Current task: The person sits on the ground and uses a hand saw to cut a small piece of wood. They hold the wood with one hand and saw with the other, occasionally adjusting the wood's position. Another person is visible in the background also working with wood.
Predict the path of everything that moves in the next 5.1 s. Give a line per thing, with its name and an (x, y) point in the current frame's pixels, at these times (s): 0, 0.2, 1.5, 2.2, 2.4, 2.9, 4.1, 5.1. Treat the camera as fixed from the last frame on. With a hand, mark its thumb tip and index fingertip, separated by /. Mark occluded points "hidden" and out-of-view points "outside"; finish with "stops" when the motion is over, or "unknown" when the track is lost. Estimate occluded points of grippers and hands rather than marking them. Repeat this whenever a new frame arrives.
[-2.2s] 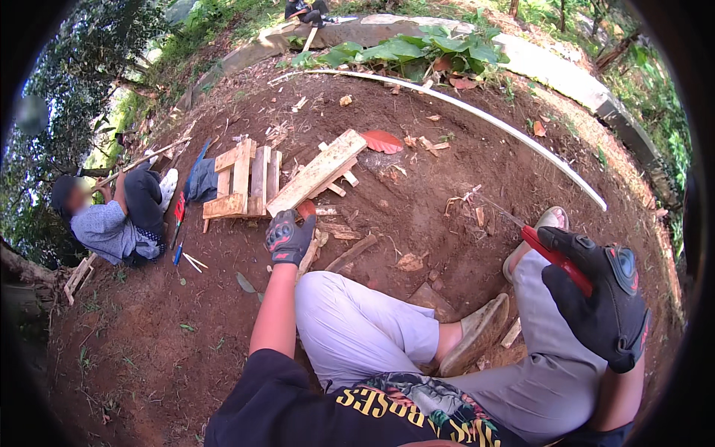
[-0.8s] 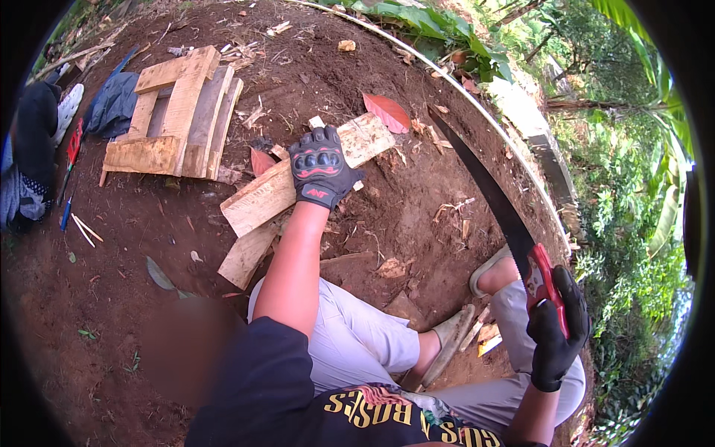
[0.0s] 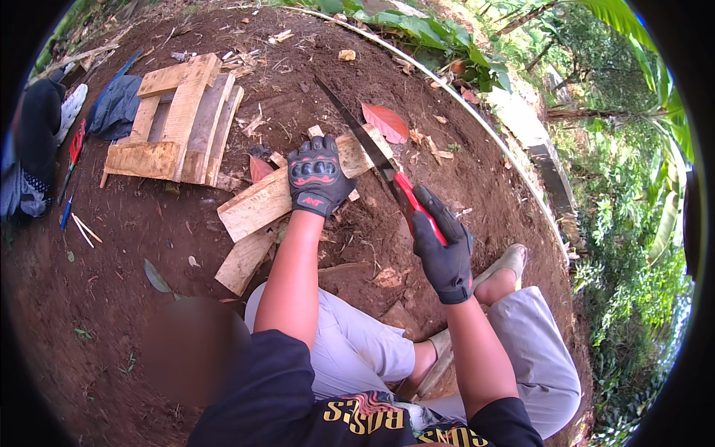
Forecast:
hand saw with red handle: (385, 168) (419, 229) (410, 223) (393, 197) (414, 235) (365, 131) (405, 220) (376, 153)
right hand: (415, 218)/(418, 195) (447, 291)/(451, 262) (434, 276)/(437, 251) (416, 252)/(418, 228) (437, 296)/(441, 272) (392, 174)/(394, 151) (428, 275)/(429, 255) (402, 211)/(404, 189)

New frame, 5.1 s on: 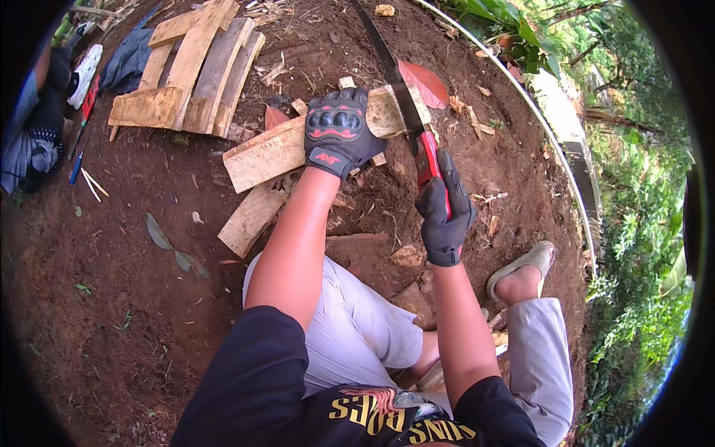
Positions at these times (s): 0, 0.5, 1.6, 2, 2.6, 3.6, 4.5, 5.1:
hand saw with red handle: (411, 115) (425, 183) (401, 94) (452, 180) (534, 219) (542, 223) (548, 215) (520, 200)
light wooden plank with cross sticks: (324, 135) (324, 133) (324, 133) (331, 142) (395, 182) stops
left hand: (384, 136)/(362, 94) (380, 140)/(356, 89) (374, 141)/(354, 101) (386, 152)/(363, 108) (440, 183)/(423, 147) (443, 183)/(425, 144) stops
right hand: (433, 185)/(439, 160) (443, 243)/(446, 220) (408, 152)/(415, 122) (464, 242)/(475, 206) (544, 290)/(555, 245) (576, 263)/(567, 238) (582, 257)/(578, 227) (547, 242)/(543, 215)

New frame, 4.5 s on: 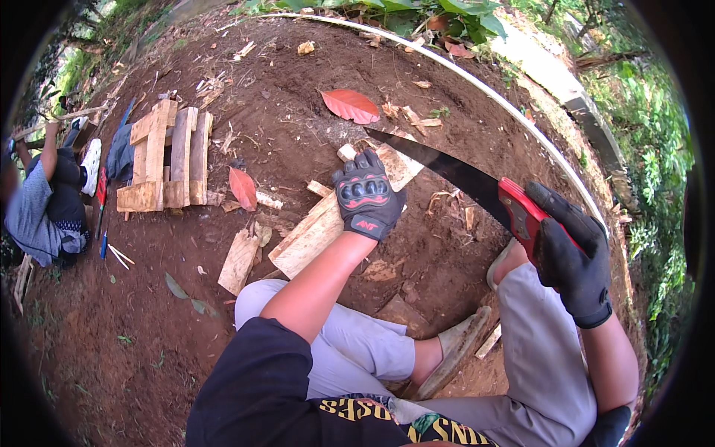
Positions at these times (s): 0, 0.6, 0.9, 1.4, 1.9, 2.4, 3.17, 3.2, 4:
hand saw with red handle: (486, 190) (455, 185) (444, 177) (433, 175) (472, 163) (442, 147) (446, 145) (446, 145) (443, 139)
large red leaf: (351, 106) (351, 106) (351, 106) (351, 106) (351, 106) (351, 106) (338, 98) stops
right hand: (546, 226)/(536, 190) (502, 220)/(492, 192) (490, 210)/(483, 183) (483, 219)/(475, 188) (538, 218)/(526, 182) (501, 186)/(487, 152) (500, 164)/(488, 139) (500, 164)/(488, 139) (498, 159)/(482, 139)

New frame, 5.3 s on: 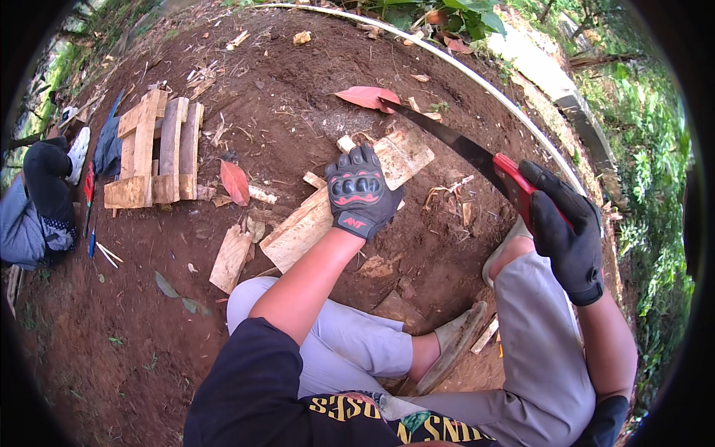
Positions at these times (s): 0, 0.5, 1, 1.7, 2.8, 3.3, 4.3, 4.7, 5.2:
hand saw with red handle: (486, 163) (536, 175) (628, 271) (474, 309) (454, 304) (459, 309) (450, 276) (442, 242) (400, 165)
light wooden plank with cross sticks: (347, 200) (340, 199) (320, 179) (322, 205) (334, 206) (333, 210) (337, 213) (337, 219) (331, 216)
large red leaf: (369, 98) (386, 48) (498, 186) stops
left hand: (399, 187)/(365, 145) (389, 185)/(357, 148) (361, 179)/(338, 136) (371, 215)/(351, 167) (393, 211)/(365, 170) (391, 217)/(364, 173) (393, 214)/(366, 177) (395, 212)/(365, 180) (394, 208)/(365, 178)
right hand: (538, 200)/(526, 172) (568, 267)/(567, 221) (603, 338)/(616, 303) (481, 356)/(489, 330) (465, 348)/(471, 321) (469, 353)/(475, 327) (459, 329)/(471, 296) (463, 289)/(467, 264) (418, 208)/(420, 181)

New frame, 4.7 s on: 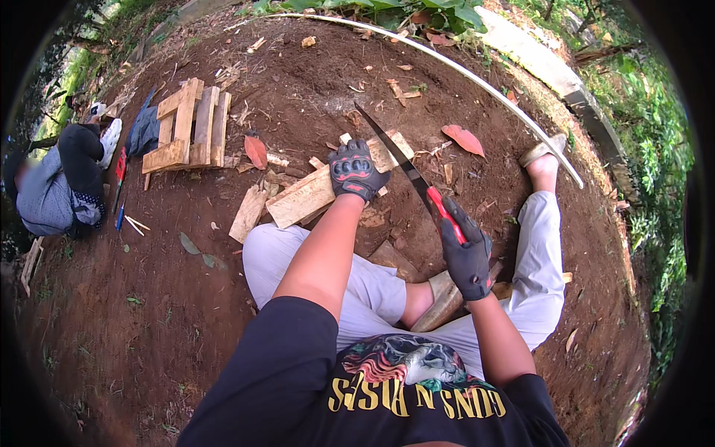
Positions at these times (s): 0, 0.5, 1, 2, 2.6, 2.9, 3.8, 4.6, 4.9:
hand saw with red handle: (419, 182) (383, 127) (441, 226) (368, 110) (431, 222) (446, 237) (377, 116) (427, 208) (374, 108)
right hand: (441, 223)/(444, 203) (399, 158)/(401, 140) (462, 277)/(465, 254) (381, 141)/(383, 124) (446, 273)/(452, 249) (462, 288)/(468, 266) (388, 145)/(391, 127) (446, 256)/(450, 234) (391, 139)/(394, 121)

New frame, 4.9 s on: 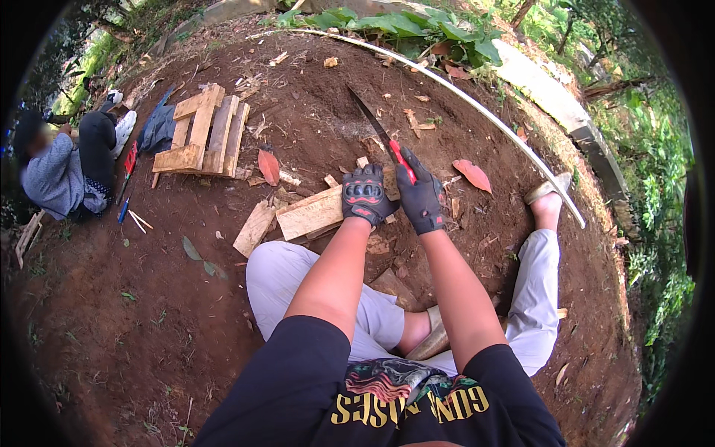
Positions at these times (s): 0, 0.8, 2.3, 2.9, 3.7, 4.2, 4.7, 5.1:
hand saw with red handle: (387, 139) (445, 266) (434, 251) (432, 246) (437, 246) stops
light wooden plank with cross sticks: (342, 202) (347, 200) (347, 193) (316, 284) stops
left hand: (396, 201)/(376, 172) (397, 202)/(375, 168) (393, 204)/(371, 157) (326, 201)/(293, 128) (272, 195)/(203, 113) (277, 199)/(204, 117) (284, 204)/(204, 123) (293, 210)/(220, 121)
right hand: (401, 171)/(405, 153) (462, 319)/(468, 295) (448, 294)/(455, 272) (447, 284)/(454, 261) (457, 283)/(462, 261) stops

